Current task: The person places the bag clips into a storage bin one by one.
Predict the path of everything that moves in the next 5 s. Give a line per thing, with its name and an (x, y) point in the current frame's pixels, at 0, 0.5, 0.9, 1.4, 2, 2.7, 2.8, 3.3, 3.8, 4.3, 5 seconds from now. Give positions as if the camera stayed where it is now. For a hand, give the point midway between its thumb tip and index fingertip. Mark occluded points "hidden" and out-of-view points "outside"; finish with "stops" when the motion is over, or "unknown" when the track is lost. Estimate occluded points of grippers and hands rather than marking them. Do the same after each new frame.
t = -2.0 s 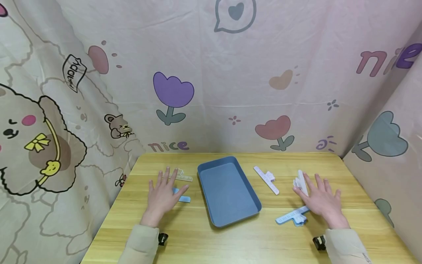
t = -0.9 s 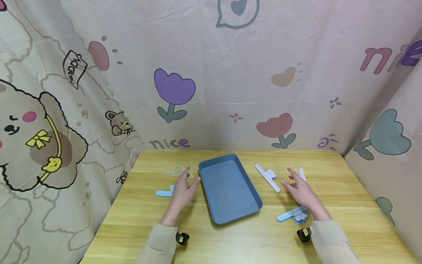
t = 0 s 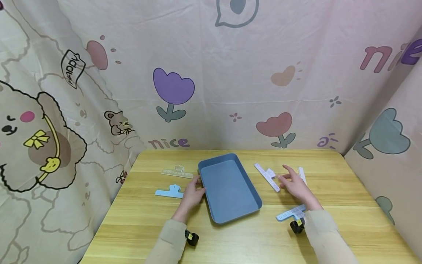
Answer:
lilac bag clip: (268, 177) (268, 177) (268, 177) (267, 177) (268, 179) (268, 180) (268, 181) (268, 180) (266, 175) (255, 174) (234, 180)
right hand: (279, 171) (279, 170) (276, 170) (272, 172) (270, 175) (270, 177) (270, 177) (272, 176) (270, 171) (259, 169) (236, 175)

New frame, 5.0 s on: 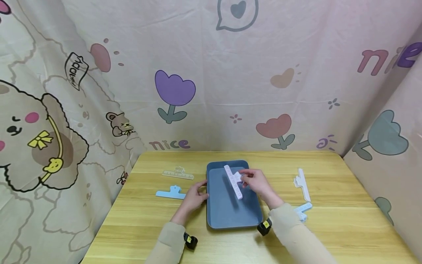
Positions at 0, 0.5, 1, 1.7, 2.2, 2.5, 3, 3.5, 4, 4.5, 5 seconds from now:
lilac bag clip: (234, 181) (225, 188) (218, 190) (213, 191) stops
right hand: (237, 176) (227, 182) (218, 185) (214, 188) (214, 188) (216, 186) (228, 180) (248, 180) (280, 184) (305, 194) (310, 209)

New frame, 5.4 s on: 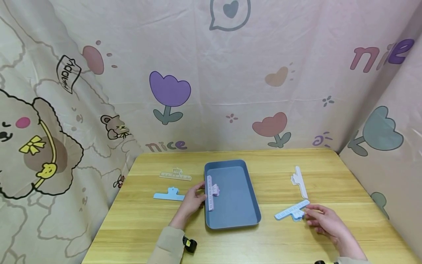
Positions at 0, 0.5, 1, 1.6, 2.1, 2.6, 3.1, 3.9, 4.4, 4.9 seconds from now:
light blue bag clip: (293, 210) (293, 210) (288, 210) (281, 202) (281, 201) (280, 202) (280, 201) (258, 183) (242, 177) (232, 176)
right hand: (303, 212) (298, 216) (293, 212) (286, 203) (287, 204) (286, 204) (285, 200) (262, 178) (245, 172) (233, 171)

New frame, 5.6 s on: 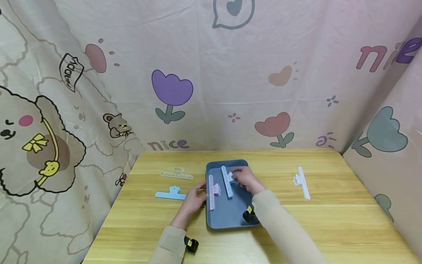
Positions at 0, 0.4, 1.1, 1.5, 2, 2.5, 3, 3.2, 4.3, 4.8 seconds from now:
white bag clip: (302, 182) (302, 182) (302, 182) (302, 182) (302, 182) (302, 182) (302, 182) (302, 182) (290, 184) (289, 185)
right hand: (227, 175) (225, 176) (224, 177) (229, 174) (248, 173) (275, 175) (297, 177) (301, 178) (292, 181) (285, 180)

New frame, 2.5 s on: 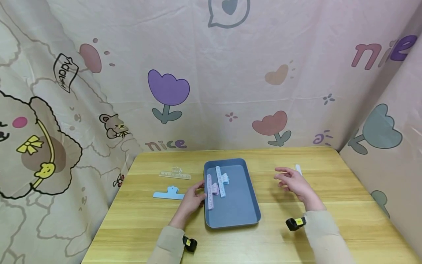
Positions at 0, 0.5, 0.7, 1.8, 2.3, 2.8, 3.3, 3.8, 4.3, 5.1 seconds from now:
white bag clip: (299, 171) (299, 171) (299, 171) (287, 182) (286, 183) (286, 189) (281, 187) (280, 184) (277, 183) (254, 181)
right hand: (273, 173) (295, 175) (298, 176) (289, 179) (282, 178) (282, 183) (282, 184) (281, 181) (280, 180) (259, 181)

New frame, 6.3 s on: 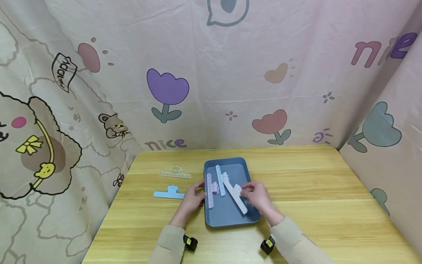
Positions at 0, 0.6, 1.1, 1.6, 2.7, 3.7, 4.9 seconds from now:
white bag clip: (235, 195) (235, 201) (224, 203) (224, 204) stops
right hand: (237, 193) (235, 195) (228, 203) (226, 205) (227, 202) (225, 206) (250, 183)

